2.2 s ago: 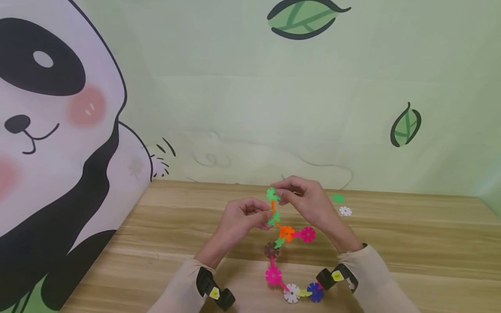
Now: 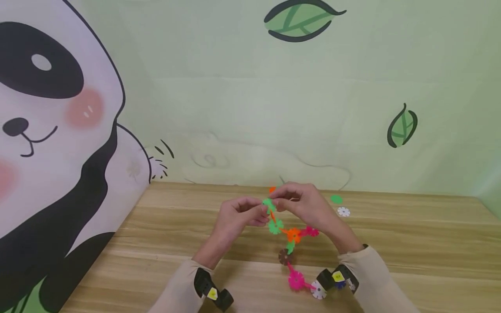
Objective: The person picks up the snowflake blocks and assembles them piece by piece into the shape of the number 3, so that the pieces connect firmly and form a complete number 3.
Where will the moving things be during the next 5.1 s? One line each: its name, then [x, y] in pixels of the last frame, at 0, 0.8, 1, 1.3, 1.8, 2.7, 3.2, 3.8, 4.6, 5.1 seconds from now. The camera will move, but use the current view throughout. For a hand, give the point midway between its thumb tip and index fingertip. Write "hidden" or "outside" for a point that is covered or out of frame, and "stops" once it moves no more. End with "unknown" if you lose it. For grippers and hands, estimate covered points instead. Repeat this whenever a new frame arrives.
multicolored snowflake block assembly: [294, 235] [291, 236] [290, 236] [288, 236] [287, 236] [288, 237] [289, 238] [291, 239] [293, 241] [292, 245]
green snowflake block: hidden [281, 191] [281, 191] [281, 191] [281, 193] [289, 202] [278, 194] [272, 198] stops
right hand: [268, 197] [284, 174] [283, 177] [281, 184] [276, 191] [285, 196] [277, 187] [273, 191] [272, 191] [271, 194]

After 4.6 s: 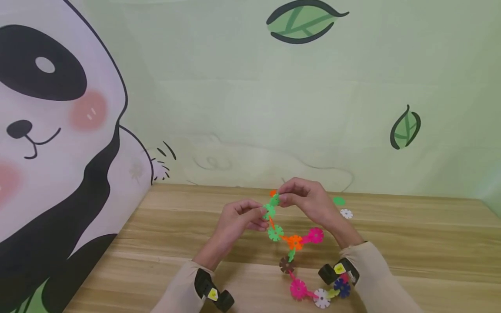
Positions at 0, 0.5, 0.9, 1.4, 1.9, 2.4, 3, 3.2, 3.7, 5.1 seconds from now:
multicolored snowflake block assembly: [295, 243] [294, 247] [295, 247] [302, 240] [305, 240] [303, 241] [299, 240] [296, 240] stops
green snowflake block: [269, 212] [269, 213] [270, 213] [270, 216] [271, 219] [269, 223] [266, 221] [263, 220] stops
green snowflake block: [274, 201] [273, 203] [272, 204] [270, 205] [271, 209] [269, 213] [266, 212] [264, 210] stops
orange snowflake block: [273, 193] [273, 193] [273, 193] [273, 193] [273, 193] [273, 193] [273, 193] [273, 193] [274, 194] [285, 184]
right hand: [274, 193] [273, 196] [270, 198] [268, 200] [267, 202] [270, 191] [276, 182] [276, 185] [272, 191] [278, 181]

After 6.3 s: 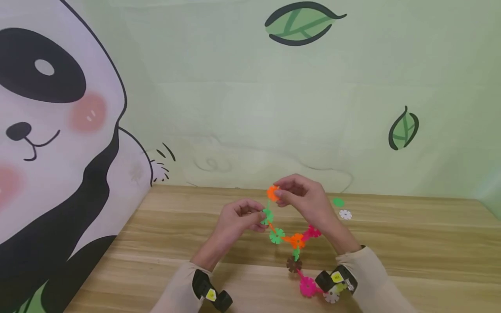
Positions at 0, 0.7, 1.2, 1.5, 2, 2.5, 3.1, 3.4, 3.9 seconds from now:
multicolored snowflake block assembly: [297, 241] [298, 243] [300, 246] [300, 246] [302, 244] [303, 249] stops
green snowflake block: [266, 218] [268, 220] [269, 223] [270, 223] [270, 223] [267, 230] stops
green snowflake block: [268, 210] [271, 211] [271, 214] [271, 215] [272, 214] [268, 220] stops
orange snowflake block: [273, 194] [273, 198] [272, 200] [272, 201] [272, 199] [268, 209] stops
right hand: [270, 189] [269, 193] [268, 195] [268, 195] [270, 193] [266, 201] [285, 189] [311, 188] [333, 205]

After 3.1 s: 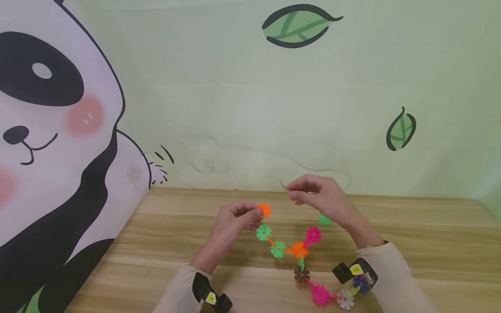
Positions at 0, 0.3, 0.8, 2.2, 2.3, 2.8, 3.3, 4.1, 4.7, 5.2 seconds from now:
multicolored snowflake block assembly: [300, 250] [300, 250] [300, 250] [303, 252] [304, 252] [307, 255] [306, 255] [307, 259] [306, 261] [315, 256]
green snowflake block: [264, 232] [264, 232] [265, 233] [266, 234] [267, 234] [269, 236] [268, 236] [268, 238] [267, 240] [277, 246]
green snowflake block: [265, 222] [264, 222] [265, 223] [267, 224] [267, 224] [270, 226] [269, 226] [269, 227] [267, 229] [274, 236]
orange snowflake block: [264, 210] [264, 210] [264, 212] [268, 212] [268, 213] [271, 215] [270, 213] [270, 215] [268, 216] [271, 225]
white snowflake block: [344, 215] [344, 215] [343, 215] [285, 199] [282, 200] [279, 204] [277, 205] [276, 206] [273, 209] [275, 214]
right hand: [283, 191] [309, 189] [332, 206] [285, 196] [281, 197] [278, 201] [277, 201] [276, 202] [273, 205] [271, 207]

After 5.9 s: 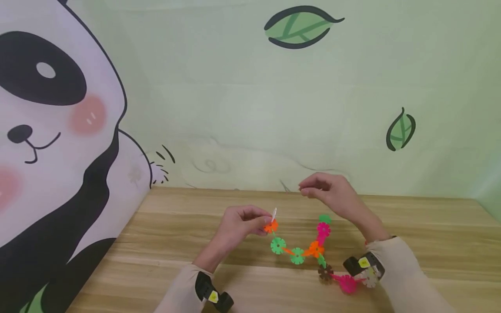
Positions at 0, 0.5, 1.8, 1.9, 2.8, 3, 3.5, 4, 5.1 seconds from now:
green snowflake block: [278, 245] [277, 247] [278, 245] [278, 245] [279, 245] [279, 245] [277, 245] [274, 246] [274, 255]
green snowflake block: [275, 236] [274, 237] [275, 236] [275, 236] [276, 235] [276, 235] [274, 235] [272, 236] [269, 246]
white snowflake block: [274, 215] [273, 215] [274, 215] [274, 215] [276, 214] [276, 214] [275, 215] [275, 216] [270, 224]
green snowflake block: [325, 219] [325, 219] [307, 196] [303, 196] [283, 202] [282, 203] [280, 204] [279, 206] [273, 213]
right hand: [294, 189] [311, 202] [302, 191] [298, 190] [280, 194] [279, 195] [276, 198] [275, 200] [271, 207]

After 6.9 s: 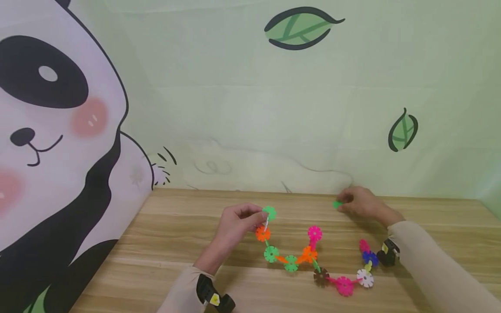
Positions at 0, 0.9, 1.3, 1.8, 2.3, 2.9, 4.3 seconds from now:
green snowflake block: [338, 204] [320, 198] [293, 202] [283, 209] [281, 211] [281, 214] [277, 212]
right hand: [328, 201] [313, 194] [289, 200] [282, 207] [279, 208] [278, 209] [299, 202]

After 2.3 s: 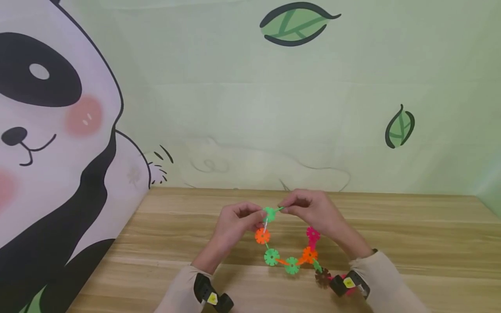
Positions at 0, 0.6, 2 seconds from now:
right hand: [276, 206] [275, 207] [296, 200]

